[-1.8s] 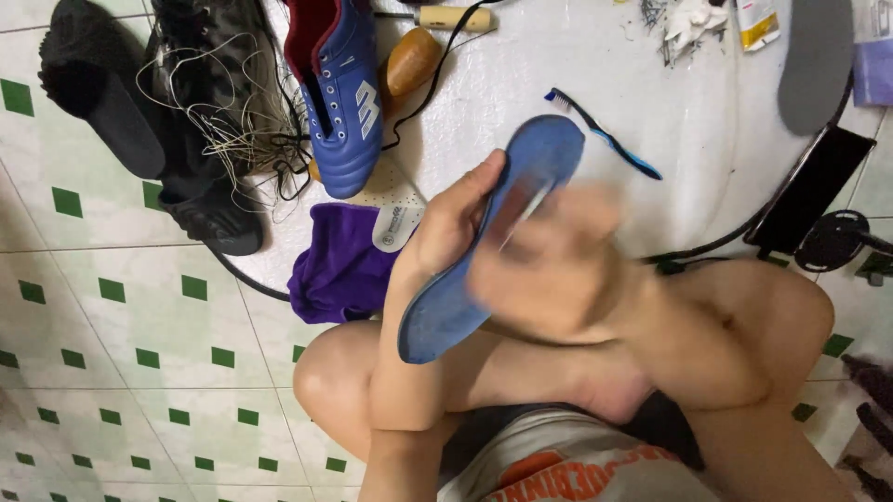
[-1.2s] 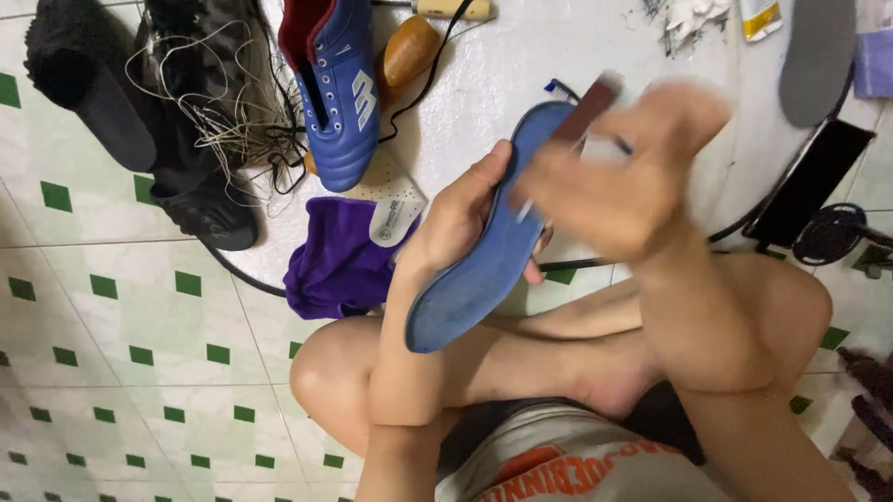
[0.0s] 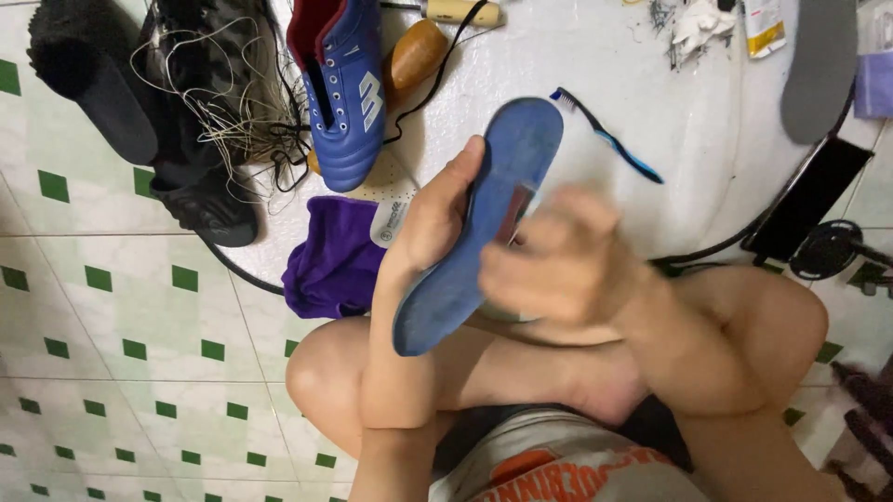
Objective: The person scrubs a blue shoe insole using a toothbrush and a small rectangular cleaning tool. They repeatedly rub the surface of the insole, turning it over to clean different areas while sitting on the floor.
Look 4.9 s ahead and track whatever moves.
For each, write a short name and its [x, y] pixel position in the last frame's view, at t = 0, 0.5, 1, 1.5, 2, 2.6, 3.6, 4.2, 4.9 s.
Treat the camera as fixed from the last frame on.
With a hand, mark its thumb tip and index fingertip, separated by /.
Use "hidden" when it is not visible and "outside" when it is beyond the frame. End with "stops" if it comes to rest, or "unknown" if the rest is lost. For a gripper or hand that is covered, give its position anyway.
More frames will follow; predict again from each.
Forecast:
blue shoe insole: [480, 231] [486, 233] [480, 235] [489, 236] [490, 246] [500, 237] [492, 236] [485, 234] [492, 236]
small reddish-brown sandpaper block: [511, 226] [585, 135] [499, 238] [552, 160] [563, 174] [593, 140] [581, 168] [523, 221] [523, 233]
left hand: [476, 137]/[520, 200] [485, 143]/[545, 192] [490, 149]/[536, 209] [500, 148]/[552, 206] [506, 152]/[553, 192] [518, 160]/[558, 206] [509, 233]/[515, 221] [528, 234]/[526, 233] [550, 225]/[541, 240]
right hand: [496, 274]/[495, 278] [538, 168]/[543, 167] [469, 281]/[472, 296] [534, 203]/[526, 206] [520, 226]/[523, 220] [557, 193]/[547, 185] [524, 233]/[535, 215] [506, 251]/[510, 263] [497, 264]/[497, 268]

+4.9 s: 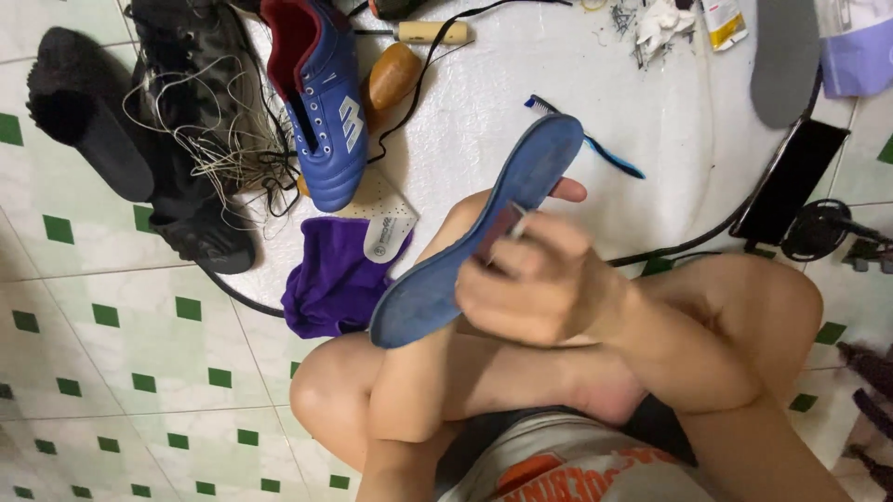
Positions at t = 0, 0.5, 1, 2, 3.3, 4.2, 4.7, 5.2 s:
blue shoe insole: [474, 240] [499, 228] [531, 236] [520, 240] [516, 242] [514, 245] [513, 249] [511, 242]
small reddish-brown sandpaper block: [501, 234] [594, 137] [624, 112] [543, 158] [518, 179] [517, 164] [517, 156] [591, 123]
left hand: [529, 225]/[521, 240] [534, 201]/[582, 193] [552, 210]/[561, 136] [546, 201]/[540, 115] [544, 207]/[544, 127] [543, 210]/[550, 147] [541, 207]/[545, 152] [531, 203]/[537, 134]
right hand: [477, 265]/[479, 270] [591, 141]/[591, 125] [622, 109]/[624, 108] [534, 153]/[541, 154] [545, 159]/[535, 177] [544, 130]/[545, 137] [536, 142]/[536, 151] [576, 101]/[572, 108]

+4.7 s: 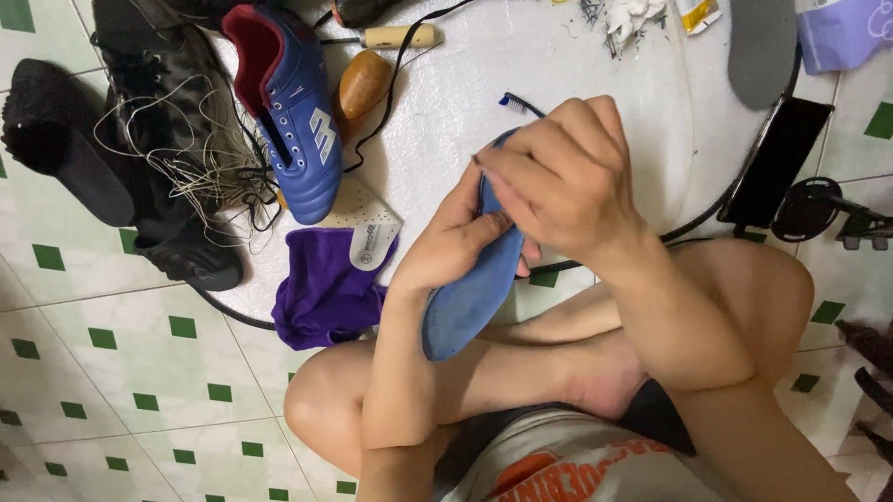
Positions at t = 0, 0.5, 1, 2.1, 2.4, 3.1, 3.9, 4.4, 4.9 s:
blue shoe insole: [490, 254] [489, 246] [487, 246] [456, 246] [455, 248] [457, 269] [449, 261] stops
small reddish-brown sandpaper block: [483, 162] [557, 123] [577, 93] [509, 157] [507, 146] [503, 207] [475, 249] [485, 211] [507, 207]
left hand: [514, 210]/[516, 154] [505, 206]/[508, 136] [504, 210]/[509, 140] [444, 157]/[505, 137] [443, 159]/[507, 178] [474, 174]/[519, 185] [457, 165]/[518, 172] [452, 159]/[522, 148] [454, 160]/[522, 150]
right hand: [501, 146]/[502, 155] [539, 101]/[537, 109] [558, 76]/[552, 73] [485, 173]/[481, 170] [494, 140]/[479, 164] [513, 179]/[524, 172] [472, 237]/[486, 251] [490, 179]/[512, 221] [589, 201]/[557, 201]

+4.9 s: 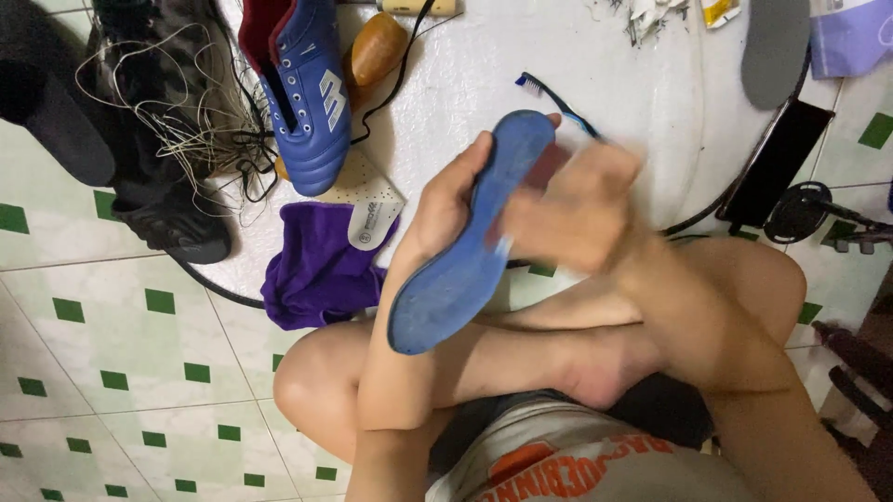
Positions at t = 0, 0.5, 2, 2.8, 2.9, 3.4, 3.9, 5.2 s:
blue shoe insole: [474, 237] [482, 238] [494, 235] [481, 197] [483, 196] [477, 200] [479, 207] [474, 200]
small reddish-brown sandpaper block: [527, 188] [538, 177] [613, 111] [548, 111] [552, 95] [543, 107] [527, 129] [537, 95]
left hand: [487, 131]/[555, 127] [505, 129]/[559, 141] [494, 134]/[558, 151] [455, 101]/[520, 92] [457, 103]/[523, 109] [452, 106]/[512, 84] [463, 113]/[527, 115] [459, 102]/[524, 123]
right hand: [614, 186]/[581, 185] [562, 183]/[546, 188] [644, 104]/[607, 113] [550, 92]/[566, 83] [541, 99]/[547, 95] [521, 120]/[512, 114] [499, 147]/[519, 127] [513, 117]/[516, 112]

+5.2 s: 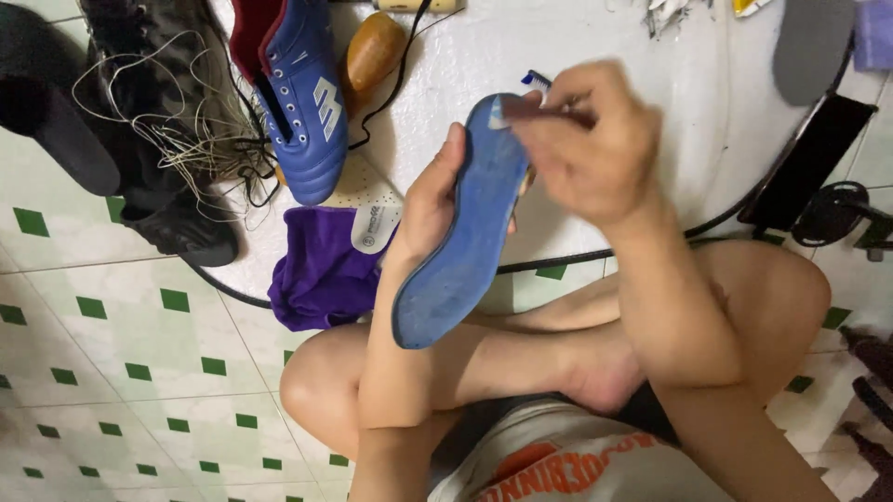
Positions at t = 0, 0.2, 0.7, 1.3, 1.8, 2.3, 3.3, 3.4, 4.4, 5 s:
blue shoe insole: [470, 226] [466, 224] [460, 231] [459, 231] [461, 230] [509, 193] [578, 70] [645, 43] [510, 173] [516, 202]
small reddish-brown sandpaper block: [537, 116] [519, 150] [520, 180] [523, 179] [542, 138] [592, 122] [649, 73] [727, 28] [594, 93] [579, 124]
left hand: [453, 127]/[525, 143] [445, 127]/[521, 127] [443, 122]/[517, 107] [448, 124]/[516, 114] [448, 129]/[514, 140] [451, 123]/[532, 97] [598, 200]/[574, 111] [604, 271]/[571, 271] [521, 157]/[513, 114] [527, 171]/[529, 149]
right hand: [511, 138]/[515, 134] [494, 163]/[515, 154] [508, 171]/[532, 155] [506, 169]/[521, 174] [524, 143]/[516, 150] [582, 117]/[591, 72] [620, 72]/[631, 49] [690, 36]/[705, 25] [597, 101]/[582, 93] [580, 149]/[544, 132]

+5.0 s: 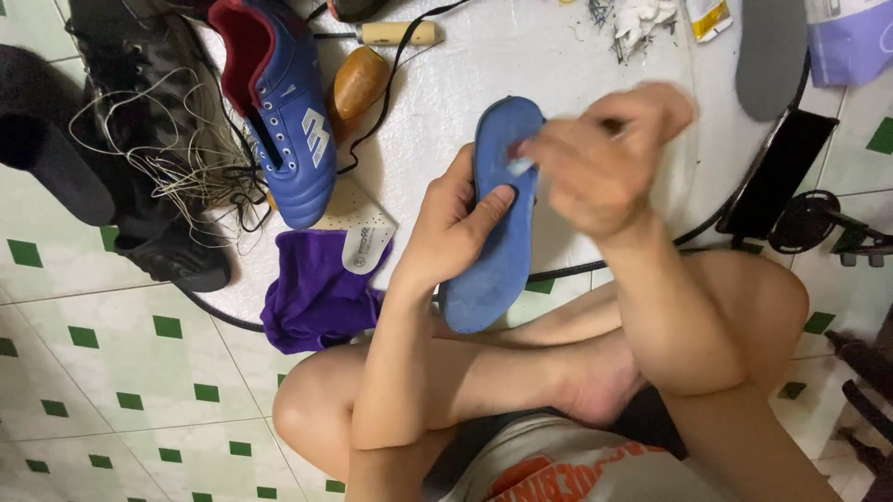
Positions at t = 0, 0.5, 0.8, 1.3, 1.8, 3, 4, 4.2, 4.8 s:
blue shoe insole: [498, 219] [497, 227] [496, 230] [498, 230] [504, 231] [505, 240] [493, 212] [487, 191] [484, 189]
small reddish-brown sandpaper block: [551, 145] [569, 129] [572, 132] [520, 200] [569, 128] [597, 79] [599, 94] [574, 133] [566, 125]
left hand: [507, 189]/[509, 168] [515, 191]/[522, 158] [517, 194]/[525, 156] [494, 210]/[518, 165] [518, 199]/[529, 159] [524, 212]/[532, 155] [508, 187]/[490, 119] [507, 184]/[482, 130] [492, 164]/[481, 142]
right hand: [552, 168]/[521, 152] [549, 143]/[547, 129] [555, 158]/[524, 144] [508, 185]/[503, 185] [581, 137]/[553, 142] [605, 79]/[598, 66] [602, 84]/[602, 93] [568, 113]/[577, 100] [565, 140]/[561, 104]

